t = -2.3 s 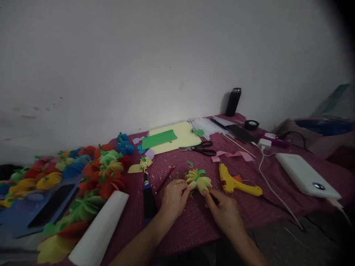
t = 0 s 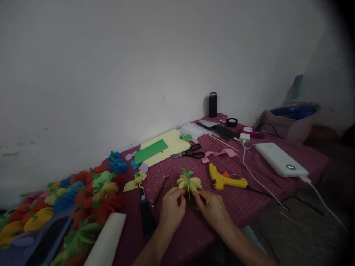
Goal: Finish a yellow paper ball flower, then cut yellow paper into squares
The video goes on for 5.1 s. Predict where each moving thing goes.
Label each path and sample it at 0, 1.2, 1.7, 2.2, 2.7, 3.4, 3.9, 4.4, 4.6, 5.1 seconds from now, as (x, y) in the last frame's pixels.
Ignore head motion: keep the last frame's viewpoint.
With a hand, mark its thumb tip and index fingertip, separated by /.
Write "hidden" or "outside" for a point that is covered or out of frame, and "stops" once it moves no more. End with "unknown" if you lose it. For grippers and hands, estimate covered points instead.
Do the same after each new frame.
left hand: (181, 195)/(188, 193) (184, 191)/(185, 192) (182, 190)/(184, 192) (181, 189)/(182, 190) (180, 191)/(181, 187) (181, 190)/(184, 191) (183, 190)/(185, 189) (182, 189)/(185, 196) (182, 189)/(185, 194) (182, 191)/(186, 197)
right hand: (196, 193)/(196, 200) (190, 202)/(184, 196) (195, 194)/(196, 191) (198, 195)/(194, 185) (193, 192)/(193, 198) (194, 196)/(193, 199) (197, 190)/(194, 195) (198, 187)/(197, 195) stops

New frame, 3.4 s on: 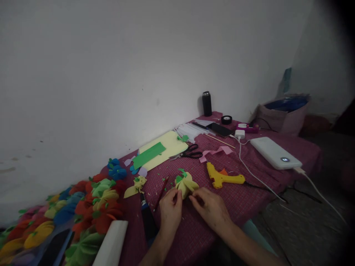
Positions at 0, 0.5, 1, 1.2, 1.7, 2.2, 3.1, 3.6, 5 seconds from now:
left hand: (180, 192)/(184, 193) (182, 192)/(184, 191) (181, 191)/(185, 197) (182, 190)/(185, 196) (181, 192)/(186, 199) (184, 194)/(188, 192) (186, 196)/(189, 192) (188, 195)/(191, 193) (185, 191)/(189, 195)
right hand: (193, 197)/(192, 200) (196, 191)/(193, 196) (197, 188)/(196, 196) (197, 188)/(196, 196) (197, 188)/(196, 194) (198, 193)/(192, 191) (196, 192)/(200, 203) (195, 194)/(195, 198) (192, 197)/(191, 196)

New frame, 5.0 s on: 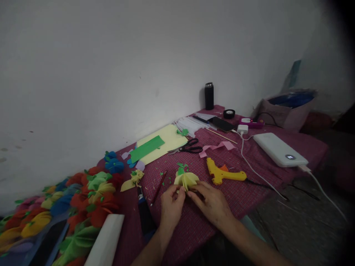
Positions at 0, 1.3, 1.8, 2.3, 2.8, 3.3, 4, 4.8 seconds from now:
left hand: (184, 187)/(187, 190) (182, 189)/(182, 191) (183, 191)/(187, 188) (180, 188)/(181, 194) (181, 191)/(185, 185) (184, 190)/(188, 192) (181, 188)/(180, 189) (180, 187)/(183, 190)
right hand: (191, 193)/(190, 192) (194, 188)/(191, 190) (192, 191)/(189, 191) (196, 188)/(193, 187) (196, 187)/(194, 193) (190, 197)/(185, 191) (198, 189)/(195, 186) (188, 203)/(183, 199)

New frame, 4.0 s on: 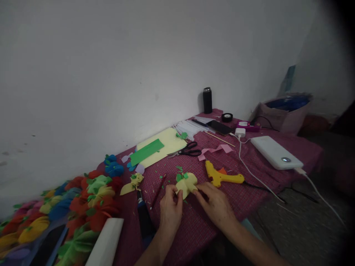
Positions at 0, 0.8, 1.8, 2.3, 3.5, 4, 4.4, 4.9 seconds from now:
left hand: (180, 191)/(179, 192) (179, 190)/(182, 193) (180, 191)/(182, 198) (181, 191)/(182, 192) (182, 191)/(183, 196) (183, 192)/(184, 186) (181, 191)/(185, 194) (181, 191)/(184, 193)
right hand: (196, 191)/(194, 189) (187, 206)/(182, 201) (195, 194)/(190, 191) (192, 194)/(191, 199) (190, 198)/(188, 191) (195, 189)/(192, 192) (194, 189)/(194, 198) (194, 188)/(195, 198)

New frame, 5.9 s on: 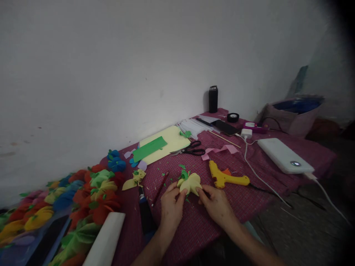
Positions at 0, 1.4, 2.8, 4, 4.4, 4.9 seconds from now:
right hand: (198, 188)/(198, 198) (189, 205)/(184, 199) (201, 195)/(198, 183) (197, 198)/(191, 188) (201, 189)/(199, 196) (199, 193)/(199, 199)

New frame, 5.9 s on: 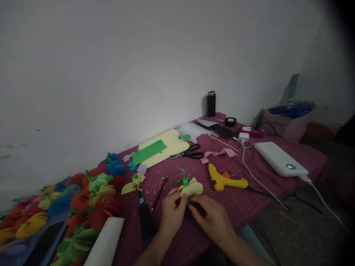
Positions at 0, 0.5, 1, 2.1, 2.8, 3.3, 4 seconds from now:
left hand: (185, 194)/(189, 200) (185, 194)/(189, 197) (186, 195)/(191, 192) (186, 197)/(189, 191) (181, 189)/(185, 186) (189, 194)/(190, 190) (184, 197)/(187, 187)
right hand: (194, 206)/(190, 201) (203, 197)/(200, 190) (203, 199)/(198, 200) (191, 214)/(184, 200) (200, 196)/(202, 184) (197, 201)/(191, 200) (198, 205)/(197, 181)

